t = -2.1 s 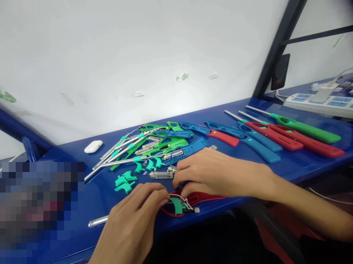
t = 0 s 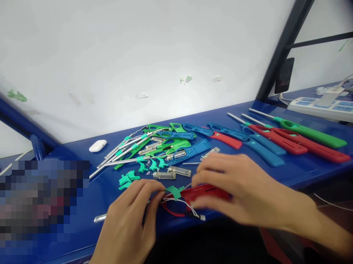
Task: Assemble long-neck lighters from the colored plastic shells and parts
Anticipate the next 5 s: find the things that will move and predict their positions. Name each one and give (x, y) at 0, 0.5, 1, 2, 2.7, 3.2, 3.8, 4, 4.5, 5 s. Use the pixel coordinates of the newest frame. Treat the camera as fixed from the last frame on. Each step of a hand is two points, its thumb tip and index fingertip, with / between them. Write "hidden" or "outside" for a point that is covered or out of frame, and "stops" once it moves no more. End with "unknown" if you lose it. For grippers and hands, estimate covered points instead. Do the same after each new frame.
metal nozzle tube with wires: (103, 217) (98, 219) (111, 216) (115, 211) (114, 212) (114, 210) (112, 214) (112, 213) (112, 216) (110, 219)
green trigger with igniter: (175, 192) (174, 199) (180, 200) (179, 199) stops
left hand: (160, 190)/(167, 192) (157, 197)/(165, 200) (164, 196)/(172, 200) (162, 193)/(169, 205) (162, 194)/(169, 204) (165, 190)/(173, 198) (154, 205)/(174, 192) (158, 202)/(174, 192) (171, 203)/(173, 196) (169, 203)/(173, 195)
right hand: (191, 203)/(194, 192) (191, 207)/(185, 200) (189, 204)/(184, 194) (188, 199)/(187, 199) (186, 207)/(188, 202) (189, 203)/(189, 197) (190, 200)/(189, 200) (192, 199)/(187, 200) (191, 198)/(187, 199) (193, 199)/(190, 202)

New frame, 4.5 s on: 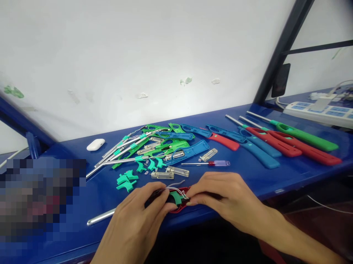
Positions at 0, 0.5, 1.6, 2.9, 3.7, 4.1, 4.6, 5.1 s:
metal nozzle tube with wires: (109, 214) (108, 218) (106, 221) (135, 200) (87, 222) (80, 226) (75, 232) (83, 223)
left hand: (169, 202)/(172, 195) (167, 202)/(171, 195) (168, 200)/(171, 195) (150, 196)/(152, 190) (148, 196)/(158, 187) (149, 197)/(159, 188) (146, 201)/(158, 190) (148, 201)/(160, 193)
right hand: (189, 198)/(185, 199) (191, 199)/(188, 202) (191, 202)/(186, 205) (195, 207)/(188, 203) stops

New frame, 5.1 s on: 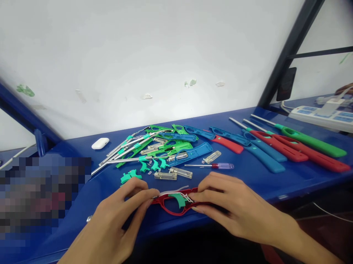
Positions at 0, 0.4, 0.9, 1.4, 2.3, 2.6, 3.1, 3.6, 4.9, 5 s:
metal nozzle tube with wires: (89, 219) (92, 217) (95, 213) (114, 210) (114, 211) (114, 210) (112, 211) (114, 210) (116, 212) (116, 212)
left hand: (152, 201)/(164, 193) (154, 201)/(163, 199) (149, 200)/(159, 208) (166, 200)/(177, 187) (163, 197)/(180, 195) (164, 195)/(179, 197) (167, 193)/(179, 195) (159, 195)/(178, 191) (180, 186)/(188, 195) (180, 187)/(188, 194)
right hand: (197, 209)/(190, 204) (197, 209)/(189, 204) (197, 209)/(190, 205) (196, 209)/(189, 201) (199, 203)/(189, 201) (186, 187)/(180, 188) (194, 190)/(185, 196) (193, 192)/(185, 196) (192, 189)/(185, 194) (192, 188)/(185, 193)

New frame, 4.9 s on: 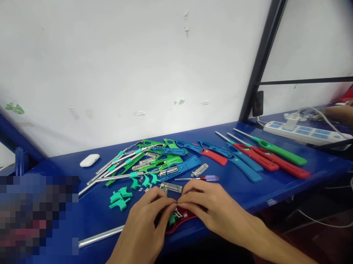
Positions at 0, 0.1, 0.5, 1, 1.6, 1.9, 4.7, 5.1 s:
metal nozzle tube with wires: (105, 235) (105, 236) (104, 237) (104, 237) (103, 237) (104, 238) (74, 256) (74, 256)
left hand: (171, 202)/(179, 211) (171, 202)/(179, 210) (169, 202)/(178, 209) (169, 203)/(178, 208) (169, 203)/(178, 209) (169, 203)/(179, 208) (136, 189)/(140, 197) (137, 188)/(142, 194)
right hand: (182, 204)/(175, 210) (182, 203)/(176, 209) (185, 196)/(175, 198) (148, 183)/(148, 178) (150, 155)/(136, 149) (162, 162)/(162, 159) (208, 183)/(206, 178) (210, 184)/(205, 180)

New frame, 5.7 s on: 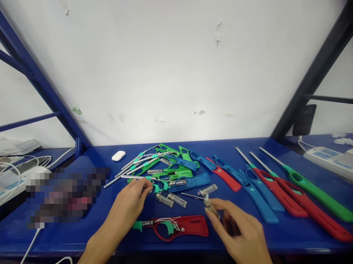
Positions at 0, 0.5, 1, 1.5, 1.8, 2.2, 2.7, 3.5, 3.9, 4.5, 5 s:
clear gas cartridge: (212, 210) (211, 211) (211, 212) (198, 196) (180, 191) (174, 188) (172, 186) (172, 187) (172, 188) (164, 193) (164, 197)
small metal valve lever: (151, 190) (153, 192) (152, 190) (158, 185) (156, 188) (159, 185) (156, 183) (157, 185) (159, 189) (159, 195) (159, 198)
left hand: (148, 186)/(151, 190) (151, 190)/(154, 191) (155, 191)/(152, 186) (158, 182)/(157, 186) (156, 186)/(159, 189) (158, 182)/(161, 186) (156, 178)/(159, 180) (157, 180)/(155, 180) (158, 183)/(159, 184) (163, 191)/(143, 197) (164, 194)/(140, 202)
right hand: (211, 212)/(208, 206) (209, 214)/(206, 207) (209, 215)/(206, 207) (192, 198)/(192, 193) (177, 195)/(172, 192) (169, 191)/(166, 189) (170, 188)/(166, 185) (169, 189)/(166, 187) (171, 189)/(166, 187) (172, 190)/(162, 190) (174, 191)/(166, 198)

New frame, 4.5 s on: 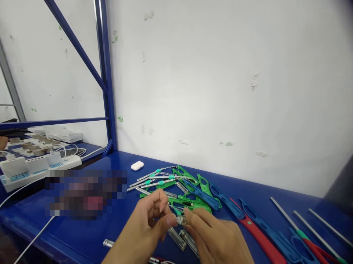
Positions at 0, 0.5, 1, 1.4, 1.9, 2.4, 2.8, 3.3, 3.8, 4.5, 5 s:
red lighter shell half: (164, 262) (164, 262) outside outside outside stops
metal nozzle tube with wires: (110, 244) (110, 244) (129, 242) (130, 242) (129, 244) (129, 242) (132, 240) (129, 242) (131, 242) (129, 244) (129, 245)
clear gas cartridge: (185, 221) (183, 226) (229, 231) outside outside outside outside outside outside outside outside
small metal valve lever: (178, 220) (178, 224) (217, 221) outside outside outside outside outside outside outside outside
left hand: (189, 216)/(162, 215) (188, 220)/(158, 220) (185, 248)/(196, 260) (169, 256)/(184, 259) (164, 262)/(183, 263) outside (169, 258)/(183, 263) (162, 261)/outside outside outside outside
right hand: (192, 221)/(180, 216) (194, 224)/(182, 229) (217, 231)/(216, 239) outside outside outside outside outside outside outside outside

